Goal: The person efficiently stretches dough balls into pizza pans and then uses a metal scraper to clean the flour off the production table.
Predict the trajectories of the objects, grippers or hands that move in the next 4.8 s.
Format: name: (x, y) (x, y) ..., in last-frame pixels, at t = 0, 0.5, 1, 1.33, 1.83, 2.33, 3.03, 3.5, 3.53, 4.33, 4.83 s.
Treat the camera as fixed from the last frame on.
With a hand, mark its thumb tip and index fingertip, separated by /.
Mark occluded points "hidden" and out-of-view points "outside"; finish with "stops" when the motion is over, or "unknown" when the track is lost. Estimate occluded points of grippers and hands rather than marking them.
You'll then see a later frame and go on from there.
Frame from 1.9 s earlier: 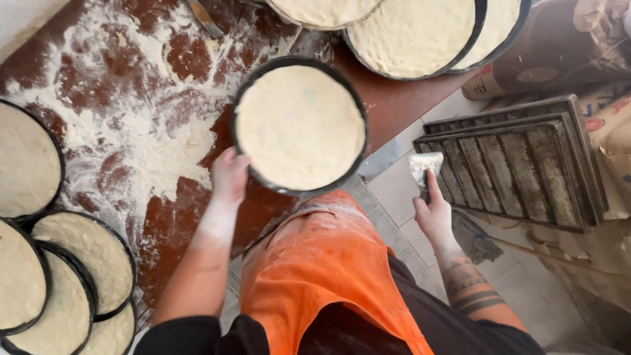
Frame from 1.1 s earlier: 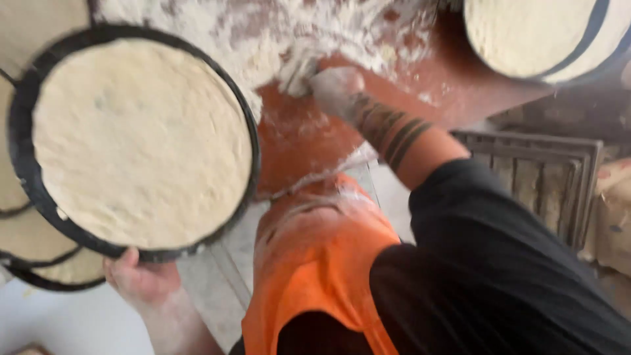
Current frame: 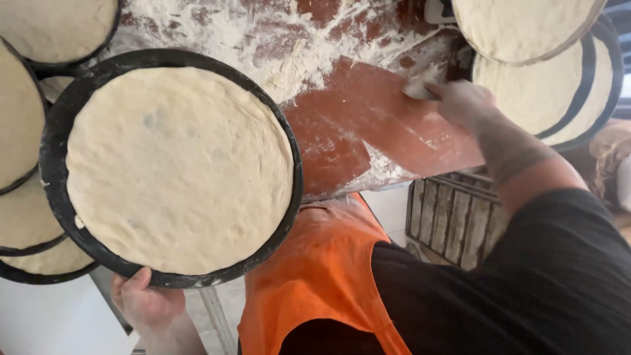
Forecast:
black pizza pan with dough: (172, 169) (162, 194) (136, 192) (88, 214) (43, 250) outside (81, 247) (251, 156) (267, 149) (414, 153) (414, 153)
metal scraper: (426, 85) (425, 119) (315, 112) (390, 189) (370, 201) (272, 113) (290, 89) (419, 147) (432, 154) (410, 106) (395, 33)
left hand: (148, 275)/(132, 244) (152, 298)/(127, 291) (133, 297)/(111, 278) (61, 331)/(54, 294) outside outside (74, 347)/(59, 338) (218, 229)/(207, 226) (231, 220)/(222, 215) (326, 176)/(325, 174) (196, 261)/(199, 258)
right hand: (450, 99)/(424, 84) (444, 137)/(424, 107) (345, 117)/(346, 128) (398, 207)/(386, 184) (378, 225)/(371, 197) (298, 138)/(280, 107) (312, 106)/(305, 102) (425, 176)/(422, 142) (435, 182)/(434, 148) (419, 139)/(435, 94) (400, 54)/(395, 41)

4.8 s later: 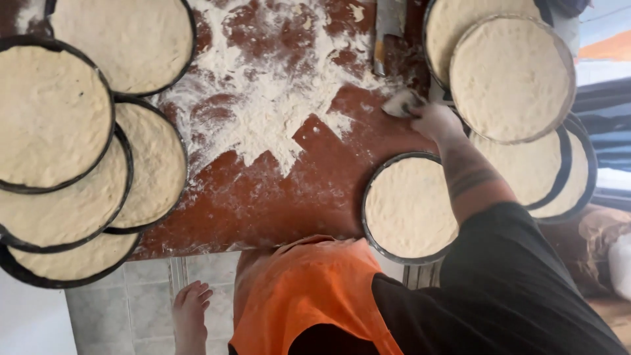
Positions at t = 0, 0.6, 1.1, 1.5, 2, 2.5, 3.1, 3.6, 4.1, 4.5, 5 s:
metal scraper: (405, 106) (387, 166) (421, 225) (404, 172) (394, 91) (329, 48) (374, 1) (298, 71) (304, 8) (285, 29) (240, 55)
large knife with wooden handle: (387, 28) (387, 28) (405, 5) (409, 36) stops
left hand: (199, 284)/(201, 282) (329, 130)/(324, 140) (388, 49)/(377, 54) (390, 91)/(382, 99) (214, 217)/(213, 219) (212, 214)/(210, 219) (212, 213)/(210, 220) (211, 213)/(212, 221) (211, 214)/(212, 222) (207, 214)/(209, 221) (205, 214)/(206, 222)
right hand: (409, 122)/(404, 112) (395, 191)/(395, 173) (418, 250)/(424, 235) (417, 206)/(424, 183) (409, 102)/(410, 99) (346, 44)/(359, 51) outside (305, 54)/(310, 46) (315, 2)/outside (289, 10)/(298, 3) (248, 29)/(248, 32)

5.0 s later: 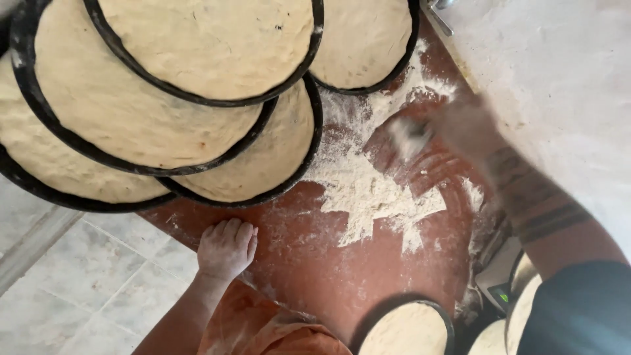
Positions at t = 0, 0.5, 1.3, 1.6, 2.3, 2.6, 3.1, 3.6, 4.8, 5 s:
metal scraper: (410, 135) (418, 72) (381, 109) (359, 148) (345, 111) (343, 120) (336, 115) (322, 161) (429, 240) (461, 238)
right hand: (440, 131)/(439, 132) (430, 99)/(439, 102) (390, 140)/(395, 145) (375, 169)/(384, 165) (348, 137)/(342, 128) (350, 157)/(337, 139) (344, 154)/(331, 138) (320, 189)/(322, 188) (425, 266)/(431, 249) (460, 255)/(454, 241)

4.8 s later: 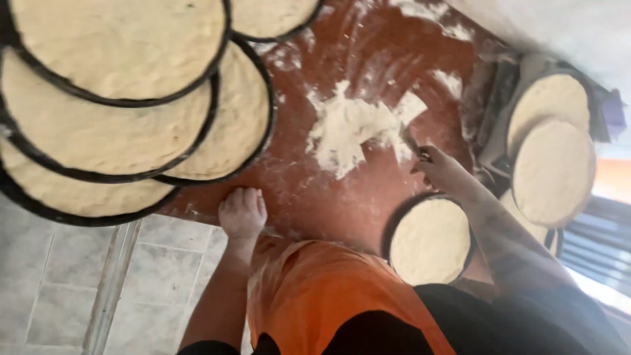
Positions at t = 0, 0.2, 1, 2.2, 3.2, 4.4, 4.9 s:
metal scraper: (412, 143) (445, 130) (396, 124) (436, 180) (403, 132) (413, 161) (401, 182)
right hand: (415, 167)/(419, 151) (448, 145)/(441, 135) (406, 130)/(407, 134) (458, 191)/(446, 191) (411, 144)/(430, 150) (418, 167)/(440, 176) (405, 183)/(421, 200)

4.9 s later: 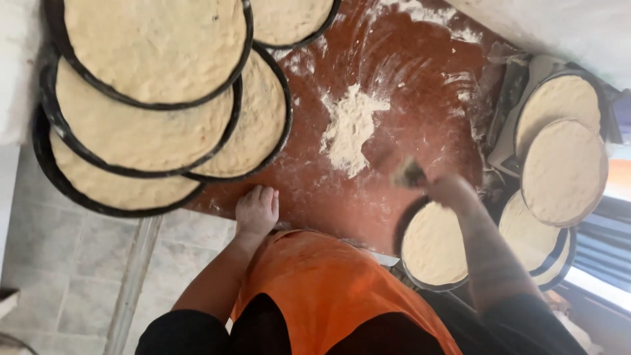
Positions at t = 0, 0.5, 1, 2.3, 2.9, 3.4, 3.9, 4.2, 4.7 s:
metal scraper: (410, 175) (366, 161) (349, 157) (353, 153) (372, 167) (356, 162) (353, 154) (371, 120) (376, 126)
left hand: (276, 191)/(269, 197) (273, 195)/(266, 194) (272, 194)/(269, 192) (270, 203)/(268, 197) (270, 204)/(268, 197) (270, 206)/(269, 198) (270, 205)/(269, 197) stops
right hand: (414, 175)/(430, 193) (372, 173)/(374, 191) (354, 170)/(352, 182) (355, 168)/(353, 184) (377, 167)/(376, 186) (360, 168)/(364, 183) (356, 157)/(352, 172) (374, 128)/(372, 144) (377, 127)/(379, 151)

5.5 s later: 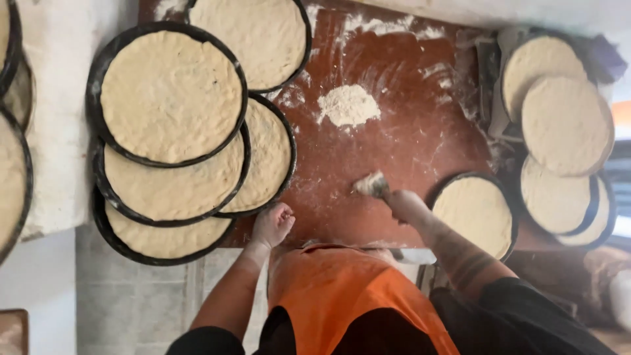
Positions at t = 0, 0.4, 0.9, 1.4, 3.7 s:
metal scraper: (374, 186) (393, 146) (452, 128) (456, 122) (456, 122)
left hand: (295, 222)/(291, 216) (289, 215)/(288, 215) (279, 266)/(281, 267) (367, 201)/(371, 173) outside
right hand: (380, 187)/(388, 204) (391, 174)/(396, 168) (444, 151)/(442, 146) (402, 216)/(383, 189) outside/(528, 340)

